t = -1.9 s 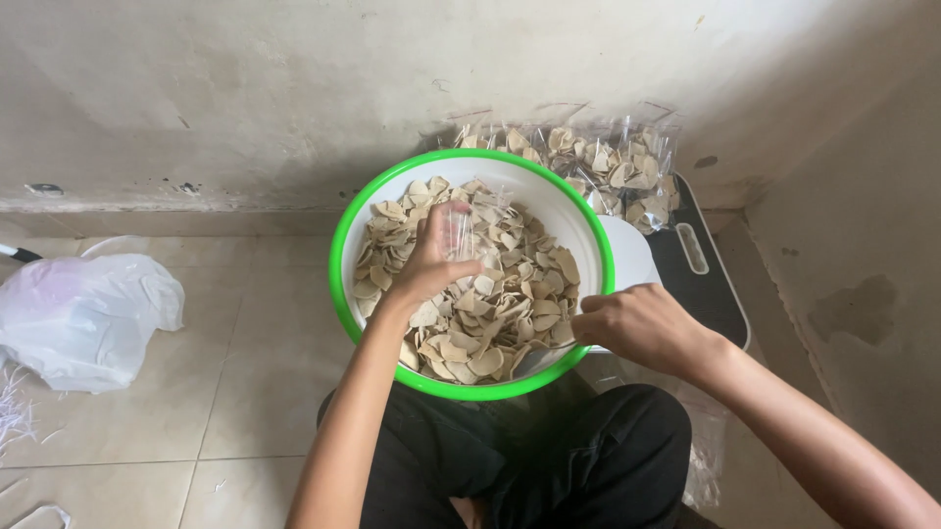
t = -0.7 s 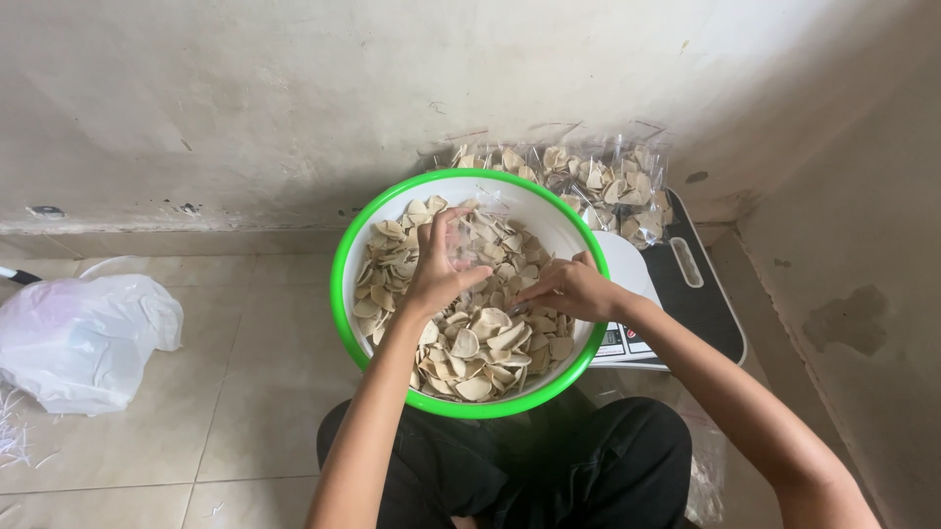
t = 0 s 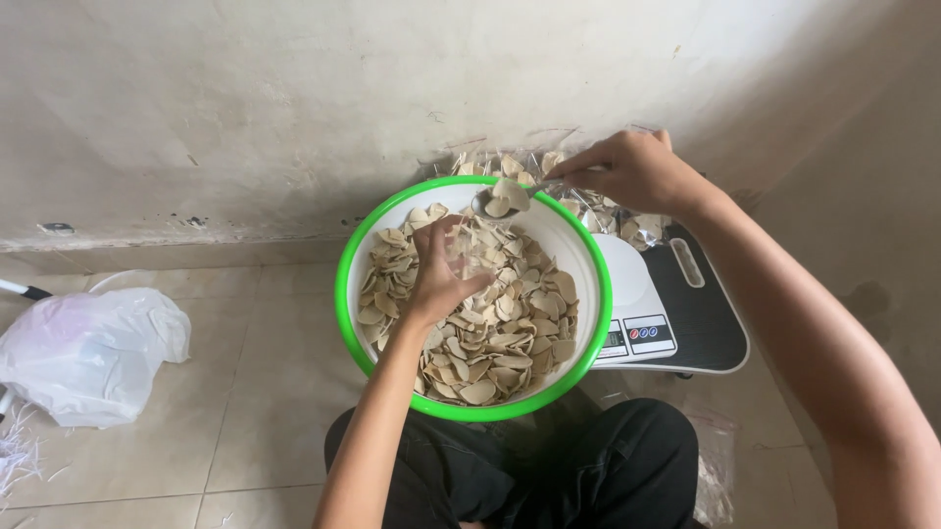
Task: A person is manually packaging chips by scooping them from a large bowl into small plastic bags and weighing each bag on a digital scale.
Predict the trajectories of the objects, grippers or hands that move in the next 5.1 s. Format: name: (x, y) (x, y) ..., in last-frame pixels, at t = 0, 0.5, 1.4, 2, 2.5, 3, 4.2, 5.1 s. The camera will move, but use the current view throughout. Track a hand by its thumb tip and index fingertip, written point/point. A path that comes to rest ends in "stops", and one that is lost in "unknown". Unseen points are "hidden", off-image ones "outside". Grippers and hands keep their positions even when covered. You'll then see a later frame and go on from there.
metal spoon: (535, 188) (531, 163) (468, 172) (457, 206) (531, 247) (515, 315) (496, 186) (512, 290)
small clear plastic bag: (473, 247) (470, 246) (486, 236) (472, 246) (424, 240) (429, 243) (435, 242) (438, 241)
left hand: (492, 275)/(466, 219) (495, 271)/(466, 213) (433, 206)/(467, 226) (441, 204)/(461, 232) (373, 215)/(417, 239) (381, 218)/(420, 242) (397, 216)/(428, 245) (395, 218)/(433, 248)
right hand: (568, 182)/(554, 177) (552, 159)/(544, 152) (487, 189)/(490, 184) (476, 216)/(481, 205) (547, 243)/(543, 241) (531, 311)/(514, 311) (524, 180)/(506, 180) (528, 289)/(513, 292)

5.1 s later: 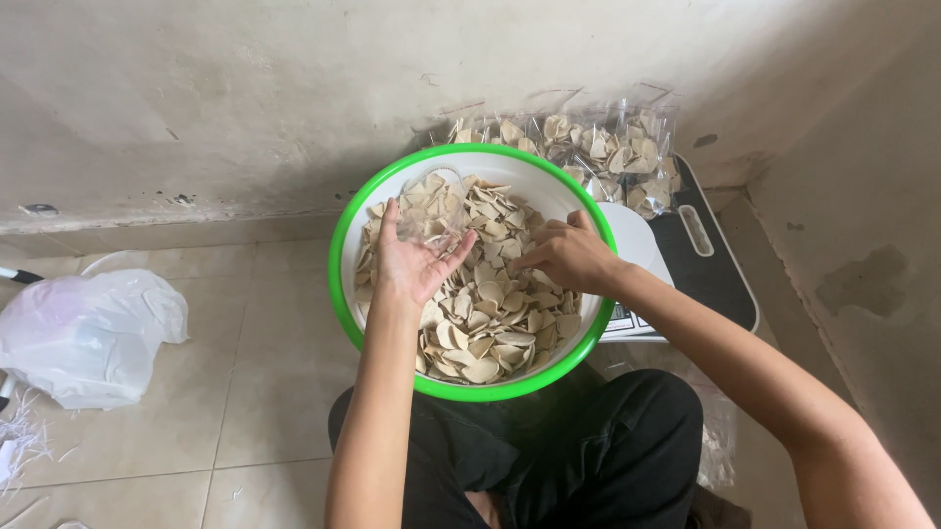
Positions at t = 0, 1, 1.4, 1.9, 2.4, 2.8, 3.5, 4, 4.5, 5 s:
metal spoon: (513, 266) (536, 230) (500, 171) (472, 172) (469, 199) (502, 148) (505, 244) (519, 287) (537, 198) (493, 140)
left hand: (387, 192)/(429, 222) (385, 192)/(417, 220) (399, 198)/(438, 210) (399, 200)/(446, 208) (405, 197)/(457, 215) (393, 204)/(440, 216) (384, 206)/(434, 219) (388, 201)/(437, 219) (401, 204)/(441, 217) (411, 208)/(437, 219)
right hand: (530, 265)/(514, 268) (557, 222)/(536, 227) (528, 151)/(515, 165) (481, 169)/(474, 160) (477, 171)/(482, 185) (530, 142)/(526, 144) (518, 234)/(509, 239) (539, 276)/(522, 276) (572, 180)/(548, 187) (514, 127)/(496, 128)

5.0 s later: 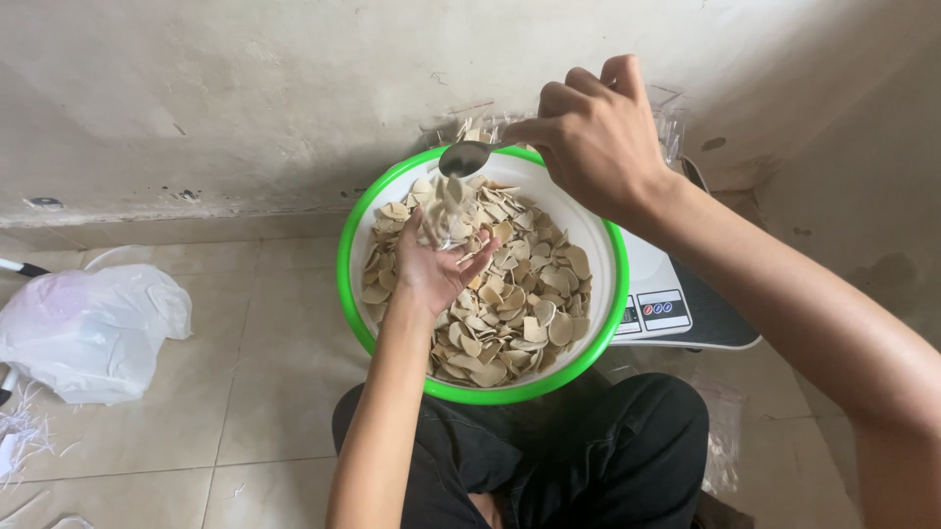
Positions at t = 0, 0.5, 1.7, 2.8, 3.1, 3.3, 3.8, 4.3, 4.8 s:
metal spoon: (504, 144) (495, 201) (521, 277) (523, 301) (539, 265) (536, 194) (508, 168) (489, 165) (520, 284)
small clear plastic bag: (445, 213) (448, 219) (424, 213) (429, 214) (433, 212) (441, 214) (446, 218) (439, 216) (432, 215)
left hand: (420, 211)/(444, 223) (417, 207)/(468, 221) (390, 208)/(433, 218) (396, 208)/(431, 222) (399, 207)/(434, 219) (405, 206)/(435, 219) (413, 211)/(456, 217) (408, 214)/(462, 223) (400, 208)/(446, 216)
right hand: (526, 132)/(507, 133) (524, 196)/(506, 177) (546, 267)/(524, 272) (545, 296)/(523, 297) (569, 250)/(548, 252) (567, 186)/(544, 190) (542, 142)/(519, 160) (524, 154)/(519, 144) (539, 283)/(532, 280)

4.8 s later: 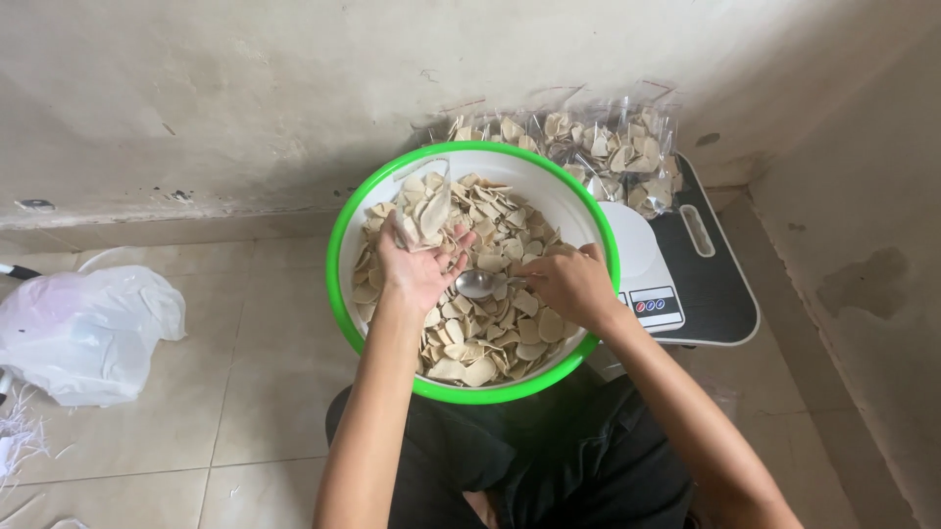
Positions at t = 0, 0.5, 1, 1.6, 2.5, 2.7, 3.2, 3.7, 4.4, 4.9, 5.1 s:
small clear plastic bag: (422, 210) (490, 237) (492, 259) (489, 240) (655, 242) (629, 240) (632, 244) (632, 244) (632, 244) (637, 246) (656, 242)
left hand: (388, 204)/(436, 212) (433, 221)/(462, 230) (497, 297)/(479, 255) (485, 257)/(459, 232) (310, 464)/(314, 453) (332, 473)/(335, 453) (314, 458)/(317, 446) (314, 455)/(316, 442) (310, 458)/(315, 445) (287, 467)/(296, 446) (274, 467)/(282, 450)
right hand: (530, 278)/(523, 275) (468, 274)/(490, 256) (491, 291)/(496, 271) (510, 230)/(509, 227) (682, 231)/(675, 236) (655, 236)/(648, 239) (679, 266)/(679, 268) (713, 379)/(709, 376) (715, 329)/(708, 322) (672, 257)/(676, 263) (685, 236)/(689, 238)

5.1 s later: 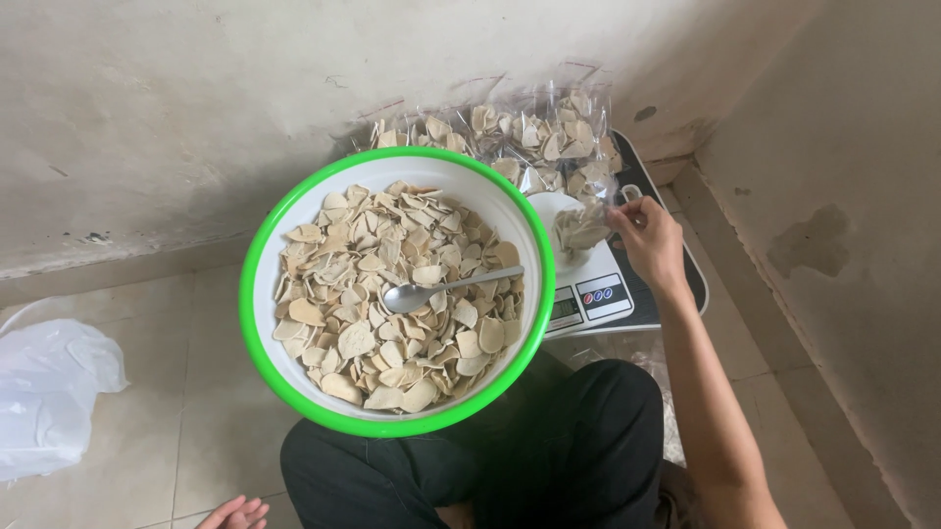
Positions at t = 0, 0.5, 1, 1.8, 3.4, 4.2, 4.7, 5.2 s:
small clear plastic bag: (584, 226) (613, 398) (468, 384) (418, 98) (410, 107) stops
small clear plastic bag: hidden hidden hidden hidden hidden hidden (580, 305) (418, 239)
left hand: (240, 505)/(249, 485) (424, 488)/(426, 457) (471, 416)/(466, 372) (324, 338)/(316, 313) unknown
right hand: (613, 217)/(619, 218) (651, 361)/(647, 364) (521, 419)/(502, 349) (441, 86)/(439, 89) unknown

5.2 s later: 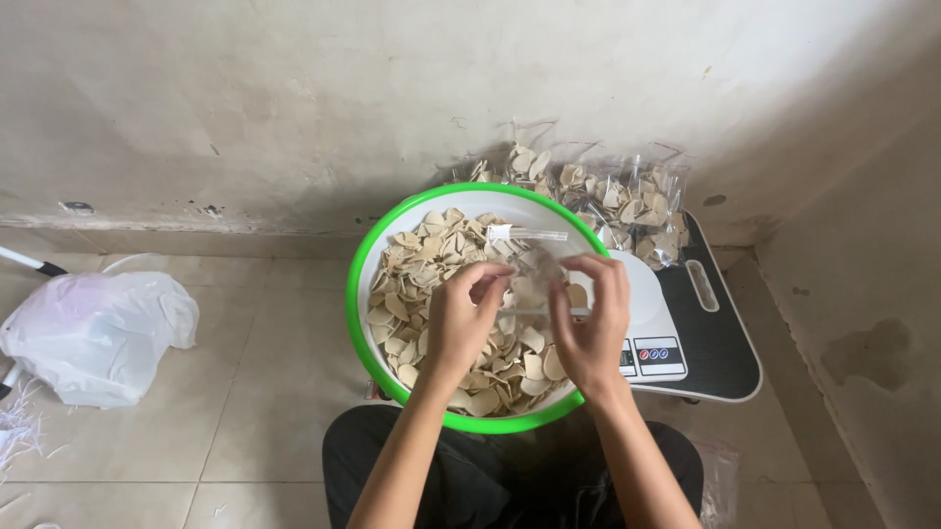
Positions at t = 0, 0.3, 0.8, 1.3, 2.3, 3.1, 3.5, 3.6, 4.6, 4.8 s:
metal spoon: (529, 312) (529, 312) (529, 312) (529, 312) (529, 312) (529, 312) (529, 312) (529, 312) (587, 373) (579, 353)
small clear plastic bag: (529, 269) (505, 280) (502, 311) (508, 284) (500, 283) (507, 293) (507, 296) (501, 293) (480, 269) (478, 266)
left hand: (512, 282)/(516, 275) (499, 278)/(506, 272) (503, 288)/(505, 284) (495, 270)/(497, 258) (499, 310)/(510, 229) (496, 320)/(509, 258) (497, 320)/(510, 263) (506, 308)/(505, 261) (482, 294)/(463, 230) (484, 292)/(461, 227)
right hand: (556, 279)/(564, 256) (515, 281)/(518, 254) (515, 281)/(512, 271) (522, 273)/(520, 262) (533, 261)/(499, 252) (495, 264)/(505, 270) (502, 257)/(498, 279) (509, 276)/(503, 285) (623, 359)/(621, 358) (587, 344)/(602, 344)

